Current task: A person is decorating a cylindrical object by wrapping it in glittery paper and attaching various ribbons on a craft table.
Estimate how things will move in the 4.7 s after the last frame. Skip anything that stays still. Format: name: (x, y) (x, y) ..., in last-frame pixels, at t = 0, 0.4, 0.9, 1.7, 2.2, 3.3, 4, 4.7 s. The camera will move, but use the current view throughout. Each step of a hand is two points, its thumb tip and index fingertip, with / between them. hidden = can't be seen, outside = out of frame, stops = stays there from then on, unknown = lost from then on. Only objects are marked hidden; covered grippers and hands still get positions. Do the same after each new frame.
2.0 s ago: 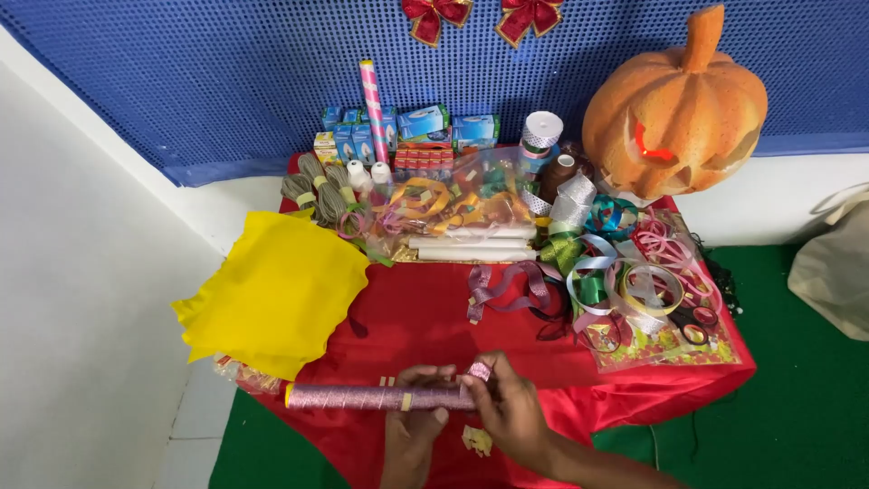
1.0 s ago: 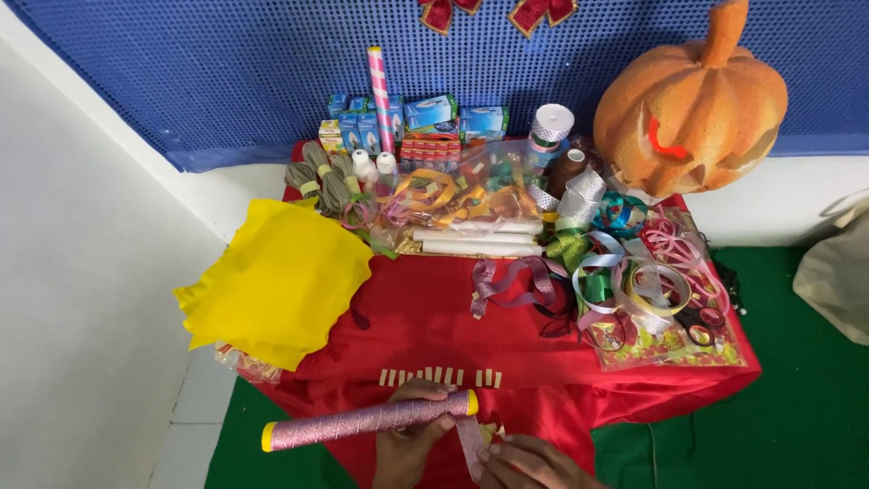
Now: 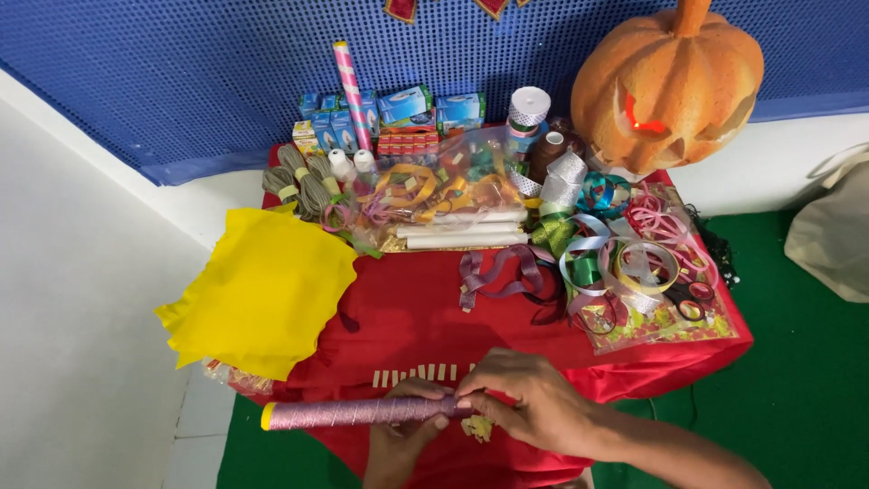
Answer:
tube wrapped in pink glitter ribbon: (369, 412) (370, 405) (369, 404) (365, 414) (367, 396) (371, 368) (349, 452) (366, 380)
left hand: (448, 415)/(440, 399) (448, 409)/(439, 394) (447, 407)/(436, 392) (444, 414)/(423, 397) (439, 412)/(424, 394) (437, 400)/(431, 369) (452, 429)/(442, 414) (458, 407)/(434, 376)
right hand: (461, 408)/(456, 398) (463, 395)/(460, 387) (463, 384)/(460, 380) (448, 378)/(457, 387) (450, 378)/(461, 385) (451, 385)/(460, 387) (459, 437)/(461, 421) (456, 400)/(459, 397)

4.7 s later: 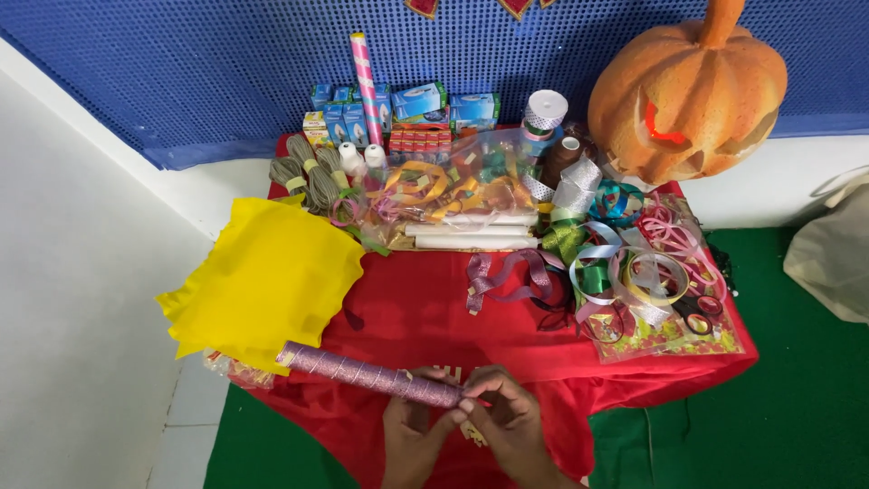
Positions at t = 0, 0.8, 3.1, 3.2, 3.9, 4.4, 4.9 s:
tube wrapped in pink glitter ribbon: (373, 378) (391, 360) (402, 408) (403, 403) (369, 370) (377, 365) (412, 350)
small strip of masking tape: (496, 372) (496, 372) (496, 372) (496, 372) (496, 372) (497, 378) (487, 413)
right hand: (464, 402)/(467, 399) (471, 403)/(480, 388) (447, 432)/(456, 392) (462, 424)/(468, 376) (501, 387)/(491, 384) (500, 388)/(494, 394) (493, 413)/(493, 413)

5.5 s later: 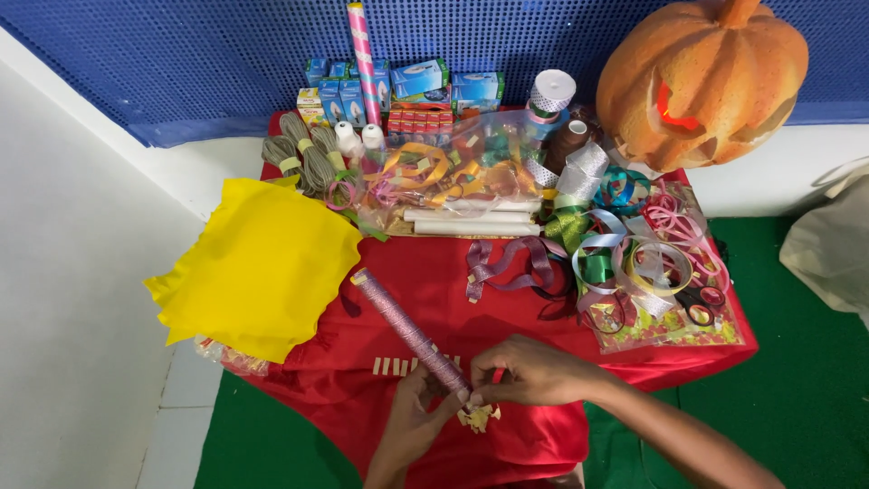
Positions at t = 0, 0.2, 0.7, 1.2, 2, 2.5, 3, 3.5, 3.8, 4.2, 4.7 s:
tube wrapped in pink glitter ribbon: (413, 337) (413, 335) (397, 341) (390, 347) (390, 346) (394, 345) (367, 341) (374, 342) (376, 343) (379, 344) (403, 353)
small strip of masking tape: (471, 398) (472, 397) (473, 375) (471, 380) (473, 367) (477, 384) (463, 389) (467, 398) (469, 403) (471, 410) (478, 410)
left hand: (469, 390)/(460, 385) (468, 389)/(460, 383) (457, 380)/(452, 366) (453, 375)/(452, 362) (456, 372)/(453, 362) (459, 377)/(452, 365) (430, 369)/(425, 357) (435, 373)/(431, 361) (438, 374)/(435, 363) (441, 378)/(438, 370) (462, 398)/(456, 390)
right hand: (471, 402)/(479, 403) (471, 402)/(480, 402) (471, 391)/(478, 382) (472, 383)/(478, 379) (470, 379)/(477, 373) (476, 392)/(479, 384) (476, 406)/(472, 401) (469, 397)/(466, 388) (469, 399)/(465, 393) (476, 413)/(477, 411) (476, 415)/(475, 406)

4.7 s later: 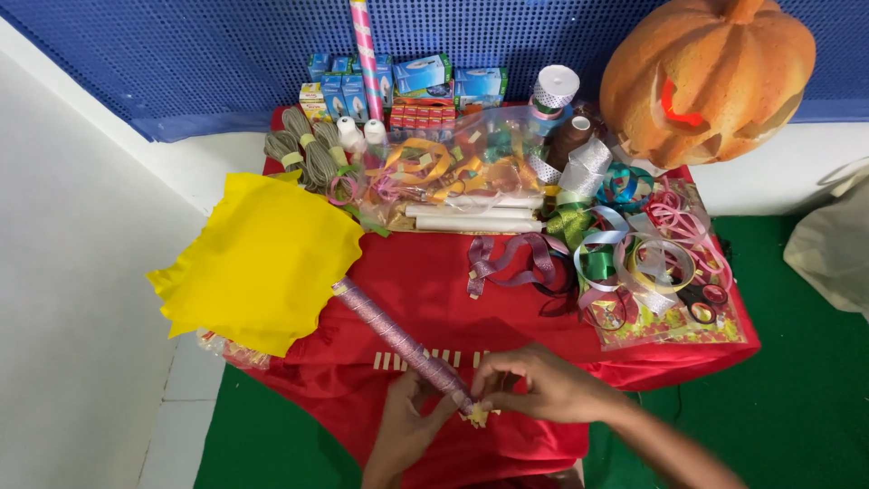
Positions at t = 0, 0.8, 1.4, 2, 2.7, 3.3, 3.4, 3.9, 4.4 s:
tube wrapped in pink glitter ribbon: (406, 346) (411, 340) (411, 340) (410, 343) (441, 354) (445, 357) (445, 357) (453, 362) (459, 366)
small strip of masking tape: (481, 403) (466, 398) (476, 399) (484, 394) (471, 424) (472, 428) (472, 428) (474, 433) (480, 425)
left hand: (464, 391)/(458, 383) (471, 395)/(460, 387) (467, 393)/(461, 383) (463, 387)/(461, 379) (473, 405)/(469, 403) (475, 407)/(473, 406) (475, 406)/(473, 405) (480, 409)/(482, 408) (481, 415)/(486, 411)
right hand: (478, 408)/(477, 399) (473, 405)/(468, 383) (475, 397)/(469, 382) (488, 392)/(481, 391) (479, 431)/(471, 423) (484, 437)/(473, 433) (490, 436)/(474, 434) (496, 437)/(479, 434) (490, 449)/(495, 445)

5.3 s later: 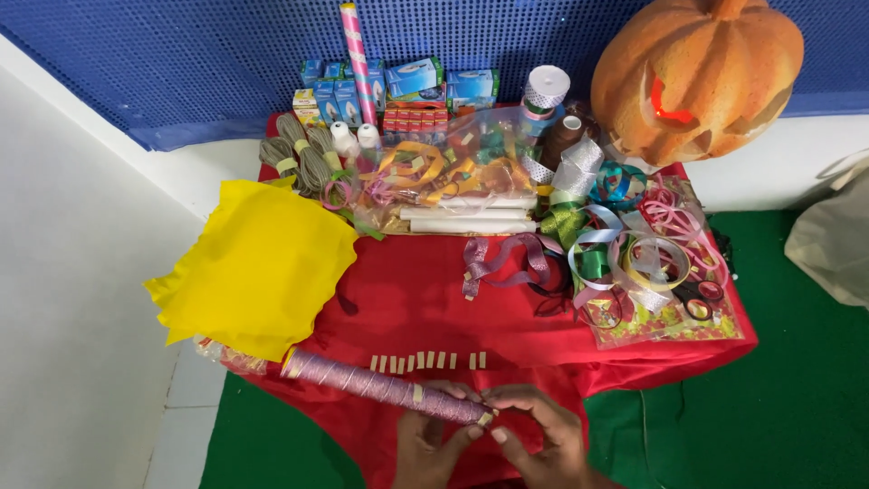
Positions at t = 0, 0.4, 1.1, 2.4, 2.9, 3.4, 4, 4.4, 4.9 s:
tube wrapped in pink glitter ribbon: (390, 390) (384, 412) (399, 458) (400, 455) (409, 452) (406, 421) (383, 412) (378, 418) (380, 422)
small strip of masking tape: (485, 418) hidden hidden hidden hidden hidden (481, 419) (477, 409) (473, 402)
left hand: (482, 426)/(462, 398) (486, 429)/(463, 404) (498, 431)/(482, 415) unknown
right hand: (494, 425)/(492, 404) (487, 419)/(491, 416) (492, 411)/(504, 395) (448, 445)/(449, 437) (448, 447)/(454, 430) (448, 438)/(446, 402) (486, 421)/(487, 400) (474, 403)/(480, 400) (473, 392)/(487, 391)

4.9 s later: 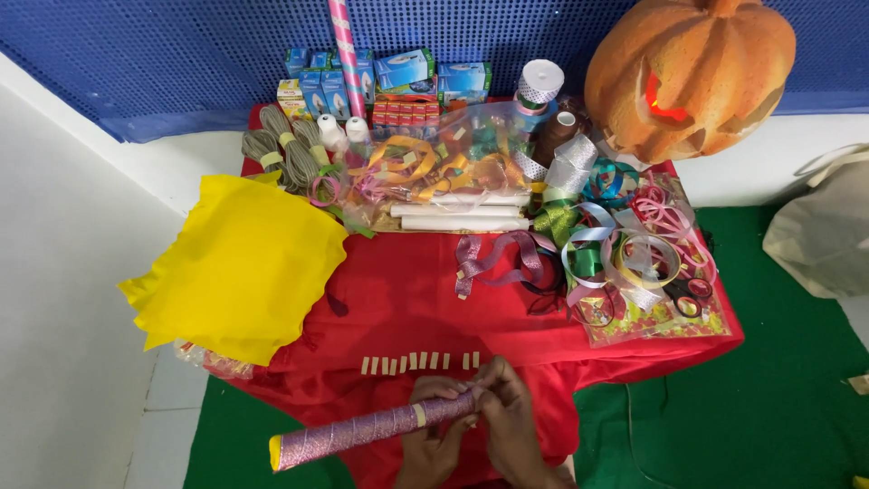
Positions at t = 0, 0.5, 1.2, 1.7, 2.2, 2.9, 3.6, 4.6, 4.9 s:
tube wrapped in pink glitter ribbon: (379, 427) (377, 394) (386, 372) (393, 369) (402, 365) (406, 365) (424, 357) (419, 360) (426, 355)
small strip of masking tape: (474, 404) (469, 397) (474, 389) (479, 386) (483, 397) (483, 404) (490, 418) (491, 412) (491, 411)
left hand: (474, 411)/(455, 397) (468, 403)/(447, 386) (476, 397)/(458, 374) (477, 394)/(460, 372) (480, 402)/(464, 378) (482, 407)/(467, 381) (481, 426)/(476, 363) (439, 369)/(446, 360) (423, 374)/(445, 353)
right hand: (473, 393)/(487, 392) (485, 382)/(485, 372) (470, 403)/(475, 383) (475, 400)/(480, 376) (475, 406)/(489, 387) (478, 413)/(491, 393) (493, 420)/(498, 412) (483, 432)/(481, 426) (486, 413)/(501, 405)

